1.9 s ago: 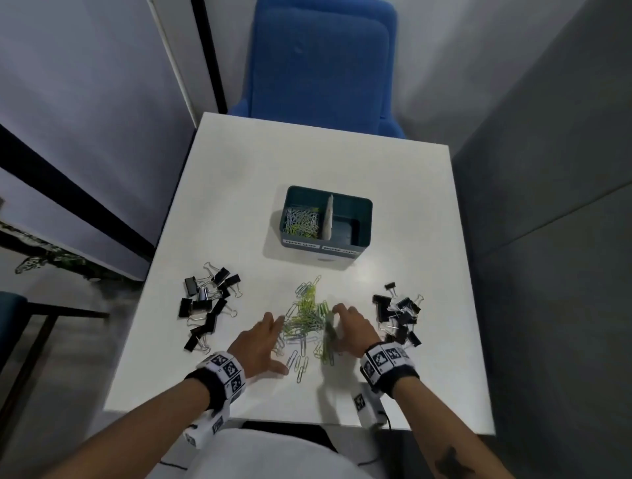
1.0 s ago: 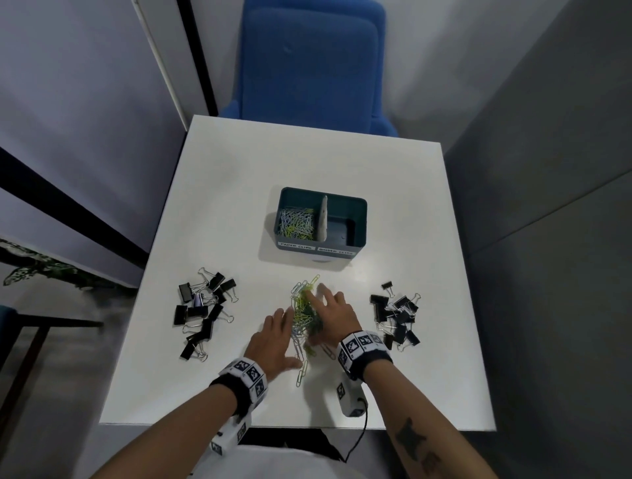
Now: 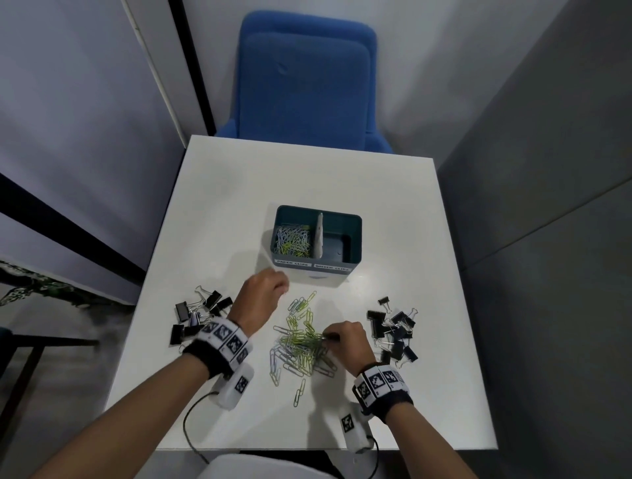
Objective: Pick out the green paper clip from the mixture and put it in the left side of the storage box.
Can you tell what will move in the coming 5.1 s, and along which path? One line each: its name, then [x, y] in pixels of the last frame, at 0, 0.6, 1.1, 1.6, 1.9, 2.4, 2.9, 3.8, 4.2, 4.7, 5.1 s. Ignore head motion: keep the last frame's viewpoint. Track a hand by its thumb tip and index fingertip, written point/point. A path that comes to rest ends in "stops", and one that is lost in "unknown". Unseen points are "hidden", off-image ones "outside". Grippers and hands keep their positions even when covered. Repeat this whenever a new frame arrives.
green and silver paper clips: [300, 346] [300, 346] [300, 346] [314, 354] [302, 345] [299, 339] [301, 329] [297, 335] stops
left hand: [284, 288]/[285, 293] [275, 271]/[282, 270] [296, 316]/[300, 297] [301, 358]/[313, 340] [274, 377]/[275, 349] [287, 377]/[276, 362] [294, 385]/[287, 339] [278, 327]/[281, 328] [293, 259]/[289, 264] [282, 251]/[285, 251] [275, 326]/[277, 315]
right hand: [326, 343]/[322, 344] [312, 244]/[309, 241] [335, 318]/[337, 311] [352, 351]/[350, 351] [321, 362]/[327, 349] [295, 368]/[305, 363] [313, 369]/[324, 331] [313, 346]/[314, 341] [323, 340]/[318, 341] [314, 288]/[314, 289] [303, 237]/[304, 223]

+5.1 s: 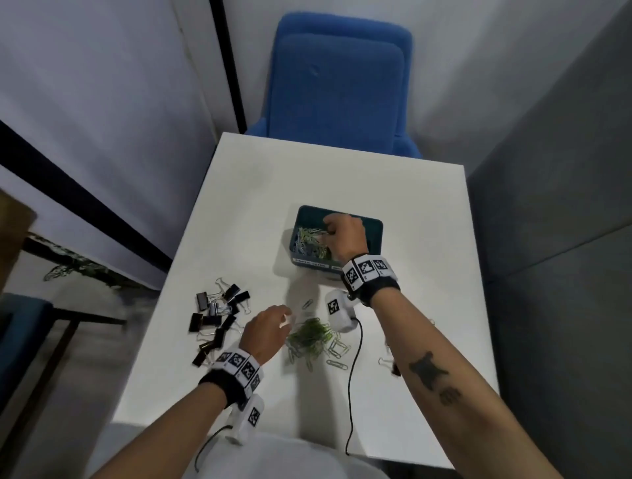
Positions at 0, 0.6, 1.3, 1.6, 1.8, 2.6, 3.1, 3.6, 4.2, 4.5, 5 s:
left hand: [289, 324]/[291, 313] [295, 353]/[302, 318] [301, 348]/[305, 334] [298, 337]/[301, 328] [303, 314]/[304, 306] [289, 272]/[292, 270] [289, 359]/[295, 318] [309, 348]/[315, 330] [298, 363]/[310, 343] [297, 343]/[298, 342] [297, 306]/[300, 304]
right hand: [321, 238]/[324, 224] [337, 362]/[333, 328] [322, 348]/[325, 334] [328, 340]/[329, 338] [330, 337]/[329, 339] [323, 245]/[320, 241] [328, 322]/[327, 307] [337, 348]/[330, 335] [322, 353]/[324, 335] [327, 344]/[324, 341] [340, 339]/[336, 339]

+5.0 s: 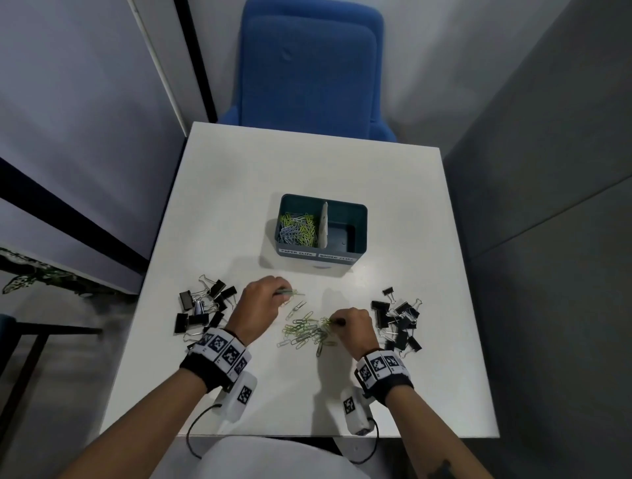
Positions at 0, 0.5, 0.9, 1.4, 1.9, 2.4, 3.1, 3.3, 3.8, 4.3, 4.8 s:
left hand: [288, 296]/[291, 294] [298, 220]/[302, 207] [284, 281]/[289, 271] [300, 360]/[309, 329] [282, 346]/[287, 328] [304, 359]/[301, 320] [297, 321]/[297, 324] [299, 286]/[301, 286] [290, 228]/[295, 221] [284, 336]/[285, 315] [299, 333]/[296, 327]
right hand: [332, 326]/[328, 327] [324, 263]/[323, 262] [319, 224]/[310, 218] [327, 330]/[325, 312] [332, 341]/[331, 331] [315, 352]/[315, 323] [330, 328]/[323, 328] [321, 322]/[326, 323] [320, 227]/[317, 226] [331, 309]/[329, 299] [323, 331]/[323, 329]

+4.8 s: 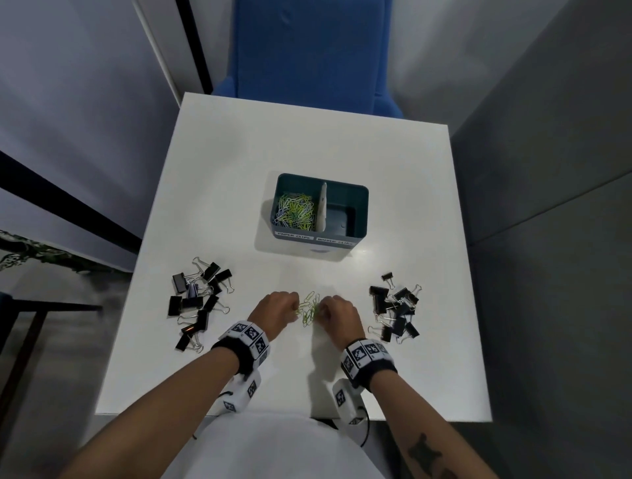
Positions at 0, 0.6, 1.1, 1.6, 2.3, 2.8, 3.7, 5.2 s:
green and silver paper clips: [309, 309] [306, 307] [296, 296] [302, 203] [295, 211] stops
left hand: [295, 317]/[292, 311] [289, 333]/[295, 322] [293, 301]/[293, 299] [305, 206]/[299, 196] [272, 322]/[293, 301] [267, 342]/[290, 328] [272, 319]/[278, 316] [277, 349]/[281, 327]
right hand: [319, 316]/[320, 314] [314, 315]/[311, 314] [326, 311]/[324, 314] [325, 266]/[320, 266] [315, 273]/[307, 272] [337, 341]/[326, 329] [324, 280]/[315, 275] [295, 324]/[295, 323]

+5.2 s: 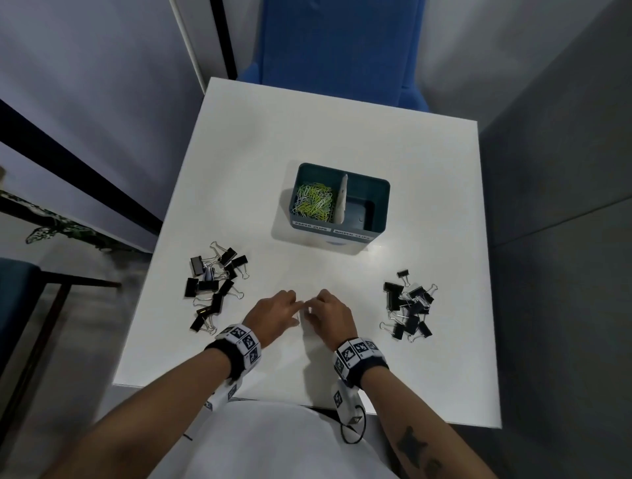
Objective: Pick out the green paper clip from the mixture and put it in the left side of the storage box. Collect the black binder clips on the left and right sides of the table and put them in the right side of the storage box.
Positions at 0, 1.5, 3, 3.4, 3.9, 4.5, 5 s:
bunch of large black binder clips: [212, 284] [212, 284] [249, 274] [269, 290] [253, 295] [302, 291] [299, 294]
bunch of smaller black binder clips: [408, 306] [408, 306] [374, 284] [343, 292] [343, 292] [330, 287] [337, 293]
left hand: [288, 337]/[294, 316] [313, 236]/[310, 236] [284, 285]/[279, 255] [256, 295]/[238, 255] [229, 330]/[236, 271] [287, 320]/[303, 280] [280, 324]/[276, 285]
right hand: [307, 314]/[307, 313] [322, 305]/[320, 306] [347, 290]/[363, 266] [377, 291]/[404, 276] [351, 323]/[383, 291] [324, 312]/[334, 275] [356, 342]/[371, 309]

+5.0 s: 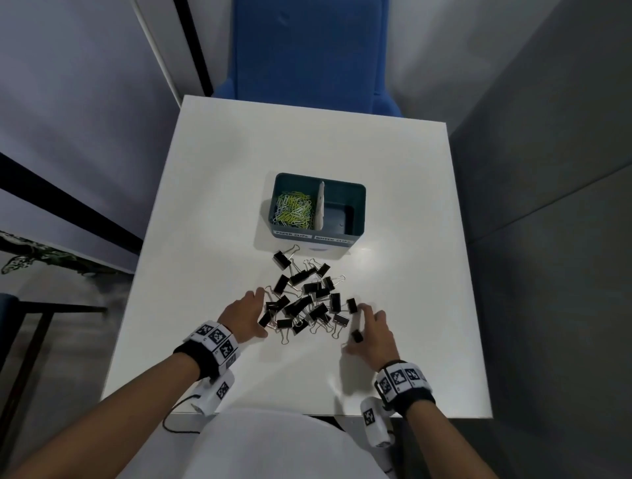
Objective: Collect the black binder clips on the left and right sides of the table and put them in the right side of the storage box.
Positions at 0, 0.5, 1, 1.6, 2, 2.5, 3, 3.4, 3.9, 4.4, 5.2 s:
bunch of large black binder clips: [284, 302] [293, 299] [301, 291] [298, 304] [298, 304] [294, 303] [300, 300] [301, 306] [294, 311] [294, 311] [301, 307]
bunch of smaller black binder clips: [323, 298] [325, 295] [319, 288] [324, 289] [337, 294] [337, 294] [322, 290] [324, 295] [332, 299] [332, 299] [321, 290]
left hand: [268, 334]/[261, 295] [289, 304]/[282, 248] [296, 295]/[303, 270] [318, 264]/[314, 259] [338, 213]/[335, 196] [293, 312]/[285, 273] [301, 316]/[309, 270] [300, 298]/[304, 277] [306, 262]/[311, 260] [325, 218]/[329, 209] [306, 299]/[316, 273]
right hand: [344, 346]/[357, 312] [331, 325]/[340, 266] [317, 308]/[319, 270] [320, 287]/[330, 294] [338, 253]/[345, 257] [347, 240]/[350, 236] [317, 311]/[320, 277] [332, 295]/[332, 294] [350, 242]/[354, 240] [349, 273]/[357, 257] [323, 310]/[326, 284]

